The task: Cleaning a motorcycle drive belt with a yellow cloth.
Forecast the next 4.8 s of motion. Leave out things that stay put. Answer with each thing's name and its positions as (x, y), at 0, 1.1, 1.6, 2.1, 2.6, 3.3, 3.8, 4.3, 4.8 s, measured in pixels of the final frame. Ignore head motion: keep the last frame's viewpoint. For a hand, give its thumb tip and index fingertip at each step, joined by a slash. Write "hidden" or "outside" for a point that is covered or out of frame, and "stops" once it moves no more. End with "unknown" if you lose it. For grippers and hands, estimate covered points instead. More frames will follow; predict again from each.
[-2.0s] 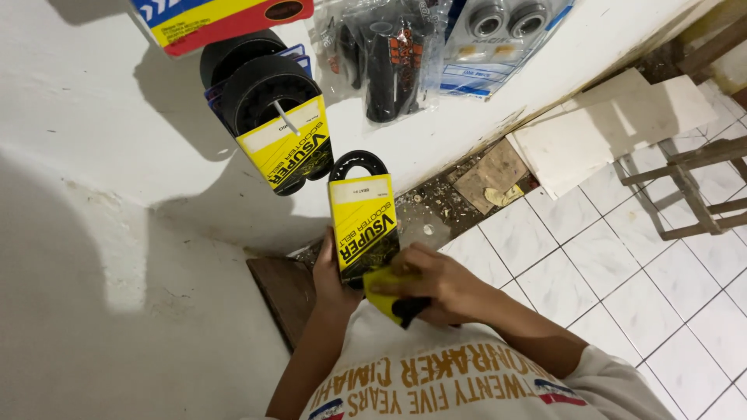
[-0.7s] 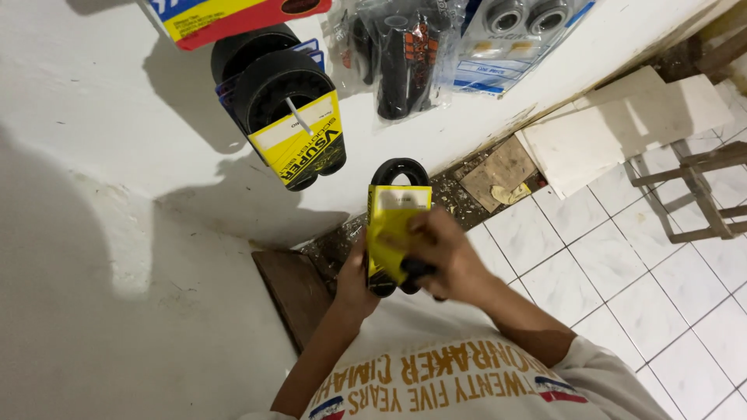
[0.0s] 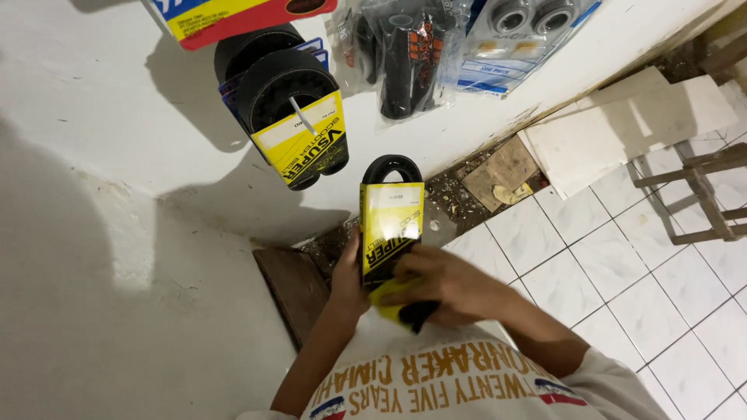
yellow cloth with black trim: (400, 302) (407, 255) (401, 243) (398, 251) (396, 265) (407, 285) (420, 263) (412, 264) (412, 253)
left hand: (355, 230)/(391, 225) (345, 224)/(381, 215) stops
right hand: (405, 321)/(378, 304) (412, 282)/(391, 254) (413, 267)/(390, 234) (413, 267)/(392, 233) (402, 270)/(385, 243) (411, 306)/(389, 287) (422, 289)/(398, 267) (419, 291)/(393, 267) (416, 275)/(394, 248)

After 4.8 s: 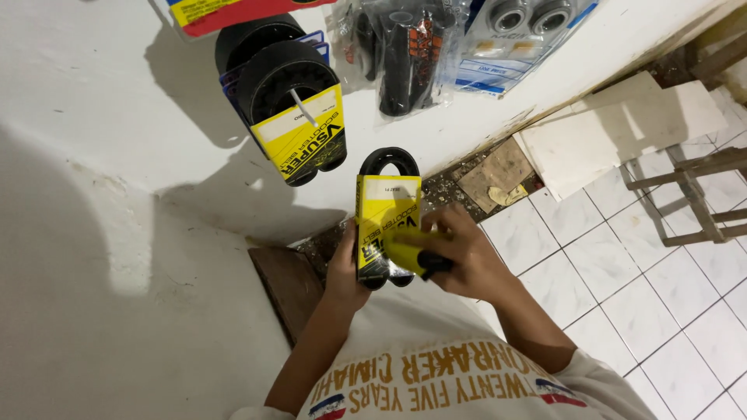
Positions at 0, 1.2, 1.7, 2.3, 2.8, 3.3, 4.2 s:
black drive belt in yellow sleeve: (389, 216) (377, 211) (386, 215) (385, 216) (382, 219) (382, 225) (390, 234)
yellow cloth with black trim: (413, 251) (414, 284) (418, 284) (428, 255) (417, 274) (422, 250) (405, 233)
left hand: (348, 222)/(381, 213) (338, 219)/(376, 209) (345, 221)/(383, 212) (343, 222)/(379, 215) (339, 225)/(374, 215) (340, 228)/(372, 219) (360, 237)/(387, 228)
right hand: (417, 273)/(396, 246) (422, 300)/(398, 275) (423, 303)/(401, 280) (433, 276)/(410, 253) (426, 295)/(403, 268) (431, 265)/(411, 236) (400, 245)/(402, 208)

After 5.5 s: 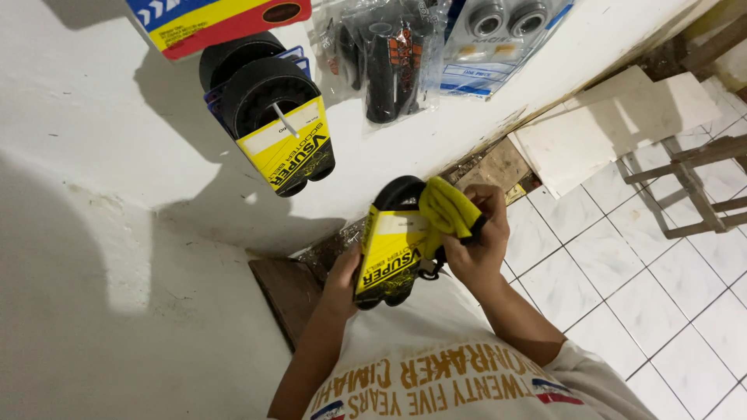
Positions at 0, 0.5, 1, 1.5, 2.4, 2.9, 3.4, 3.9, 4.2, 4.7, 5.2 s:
black drive belt in yellow sleeve: (393, 241) (398, 247) (398, 247) (393, 251) (386, 240) (398, 228) (410, 210) (423, 207) (419, 235) (422, 214) (423, 221)
yellow cloth with black trim: (448, 212) (422, 230) (419, 234) (412, 227) (399, 228) (411, 224) (408, 250) (403, 250) (437, 217) (420, 246) (419, 263)
left hand: (355, 247)/(383, 241) (370, 251)/(392, 238) (373, 251)/(395, 245) (363, 253)/(389, 248) (354, 245)/(377, 225) (364, 242)/(394, 231) (376, 241)/(399, 232) (414, 271)/(404, 234) (387, 253)/(423, 237) (408, 266)/(409, 240) (412, 271)/(408, 236)
right hand: (447, 228)/(449, 203) (421, 240)/(419, 203) (414, 240)/(417, 209) (413, 269)/(410, 210) (410, 253)/(405, 204) (422, 253)/(406, 200) (405, 280)/(408, 222) (406, 267)/(413, 216) (445, 242)/(453, 187) (431, 259)/(434, 210) (431, 277)/(423, 230)

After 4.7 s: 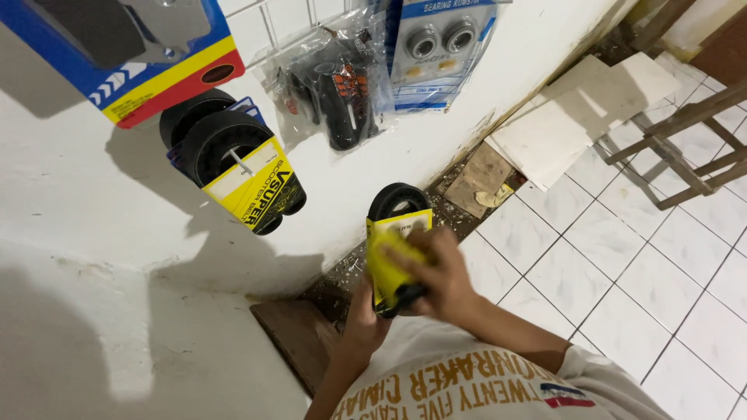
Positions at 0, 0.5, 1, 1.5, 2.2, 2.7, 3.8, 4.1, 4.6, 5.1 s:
black drive belt in yellow sleeve: (397, 237) (398, 243) (391, 246) (390, 245) (400, 245) (398, 249) (402, 242) (399, 246) (398, 250) (395, 258)
yellow cloth with black trim: (394, 267) (397, 285) (416, 297) (404, 322) (402, 306) (393, 335) (401, 298) (396, 315) (404, 273) (418, 244)
left hand: (391, 289)/(391, 263) (394, 293)/(388, 260) (347, 269)/(379, 258) (352, 276)/(383, 265) (362, 273)/(385, 262) (354, 270)/(392, 261) (361, 269)/(387, 256) (362, 271)/(394, 261) (386, 290)/(389, 266) (360, 277)/(386, 263)
right hand: (409, 278)/(400, 231) (412, 296)/(394, 252) (417, 316)/(404, 276) (413, 329)/(391, 298) (411, 332)/(384, 302) (413, 345)/(376, 323) (408, 337)/(384, 304) (403, 334)/(382, 299) (409, 287)/(394, 244) (422, 268)/(404, 223)

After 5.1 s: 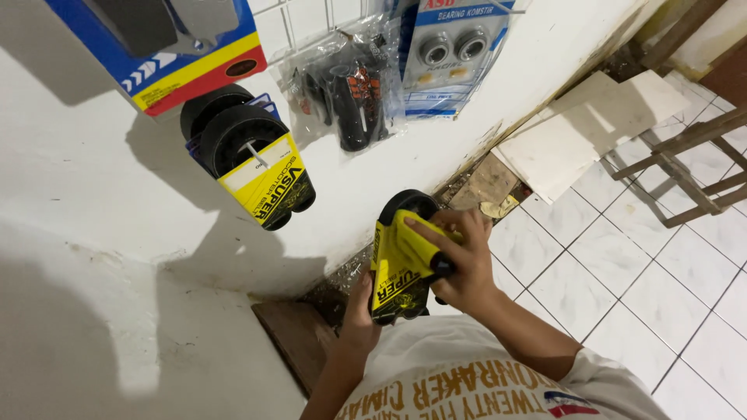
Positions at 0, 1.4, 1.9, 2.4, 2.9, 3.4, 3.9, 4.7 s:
yellow cloth with black trim: (424, 243) (423, 235) (418, 239) (420, 241) (404, 263) (395, 281) (407, 261) (453, 218)
left hand: (365, 275)/(390, 262) (364, 276)/(386, 262) (362, 275)/(386, 263) (367, 276)/(392, 262) (370, 277)/(390, 265) (365, 272)/(389, 261) (370, 272)/(393, 260) (393, 298)/(373, 263)
right hand: (426, 266)/(410, 221) (420, 253)/(414, 211) (418, 259)/(412, 215) (424, 257)/(418, 212) (408, 277)/(402, 230) (402, 295)/(383, 253) (403, 282)/(394, 242) (458, 232)/(456, 186)

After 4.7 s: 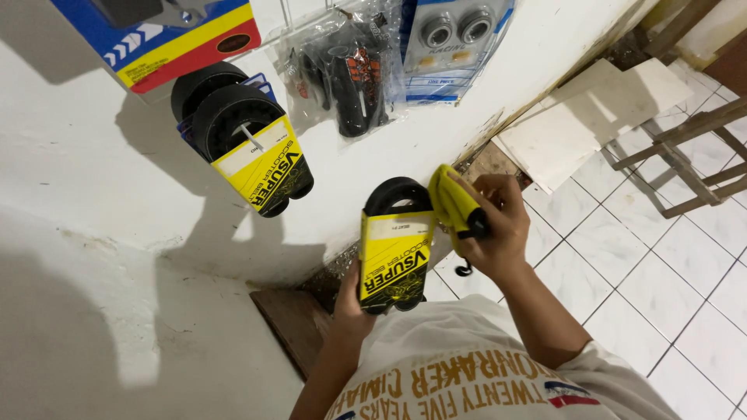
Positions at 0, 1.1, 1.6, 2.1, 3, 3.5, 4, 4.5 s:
yellow cloth with black trim: (455, 207) (405, 259) (445, 219) (449, 227) (448, 215) (444, 232) (399, 267) (444, 213)
left hand: (392, 287)/(373, 251) (370, 264)/(392, 253) (358, 264)/(384, 250) (357, 265)/(383, 257) (357, 265)/(387, 249) (384, 286)/(372, 261) (375, 266)/(390, 255) (391, 287)/(371, 255)
right hand: (461, 221)/(460, 174) (408, 279)/(389, 240) (443, 237)/(448, 192) (446, 240)/(448, 202) (442, 236)/(448, 188) (441, 250)/(441, 204) (407, 286)/(383, 244) (444, 233)/(448, 187)

